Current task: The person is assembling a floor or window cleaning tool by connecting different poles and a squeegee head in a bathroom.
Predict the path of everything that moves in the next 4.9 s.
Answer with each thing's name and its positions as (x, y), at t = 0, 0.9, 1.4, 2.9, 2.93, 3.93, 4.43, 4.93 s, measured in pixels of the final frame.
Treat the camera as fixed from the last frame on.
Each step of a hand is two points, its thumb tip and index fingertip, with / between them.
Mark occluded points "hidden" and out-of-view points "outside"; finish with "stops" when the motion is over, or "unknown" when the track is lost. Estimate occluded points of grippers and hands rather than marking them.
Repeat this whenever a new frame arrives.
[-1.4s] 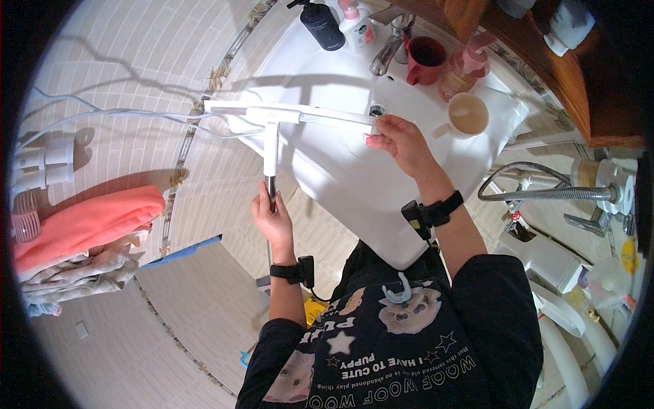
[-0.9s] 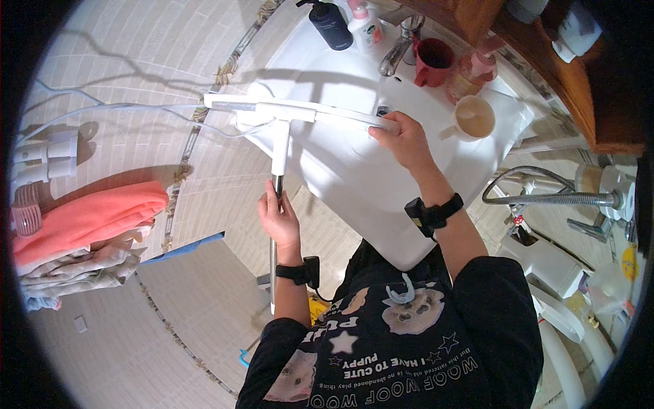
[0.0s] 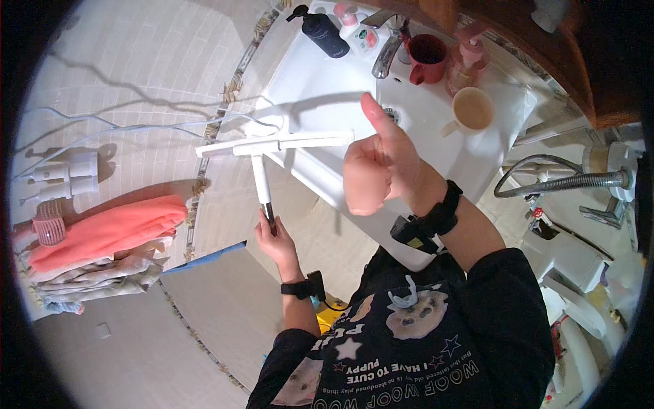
white squeegee with metal pole: (263, 190) (264, 193) (269, 194) (342, 158) (343, 157) (345, 160) (346, 153) (345, 150)
left hand: (277, 220)/(260, 210) (280, 223)/(263, 214) (282, 224)/(266, 215) (322, 190)/(326, 169) (322, 189)/(326, 168) (328, 191)/(329, 170) (325, 185)/(322, 166) (322, 181)/(320, 164)
right hand: (371, 95)/(390, 170) (348, 140)/(375, 181) (354, 126)/(371, 154) (394, 79)/(366, 92) (402, 80)/(374, 89) (394, 88)/(365, 85) (400, 88)/(376, 89) (377, 100)/(365, 110)

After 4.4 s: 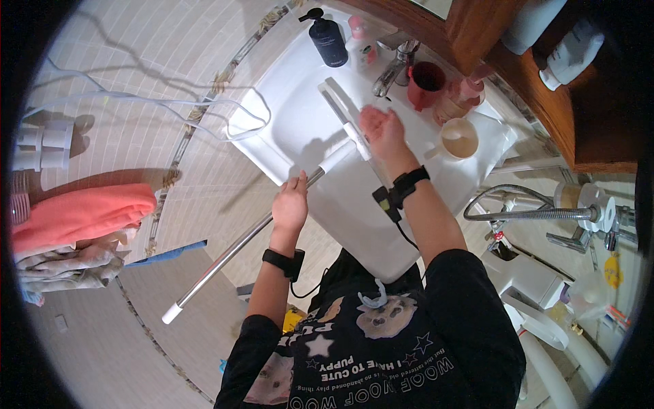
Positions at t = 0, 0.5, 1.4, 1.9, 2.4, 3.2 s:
white squeegee with metal pole: (328, 164) (328, 160) (324, 157) (325, 153) (324, 156) (310, 171)
left hand: (303, 193)/(302, 173) (300, 188)/(300, 171) (302, 183)/(300, 166) (304, 181)/(301, 162) (301, 183)/(299, 165) (292, 206)/(288, 188)
right hand: (390, 108)/(368, 105) (367, 116)/(353, 123) (350, 125)/(345, 131) (359, 121)/(356, 126) (384, 103)/(375, 101) (360, 119)/(366, 81)

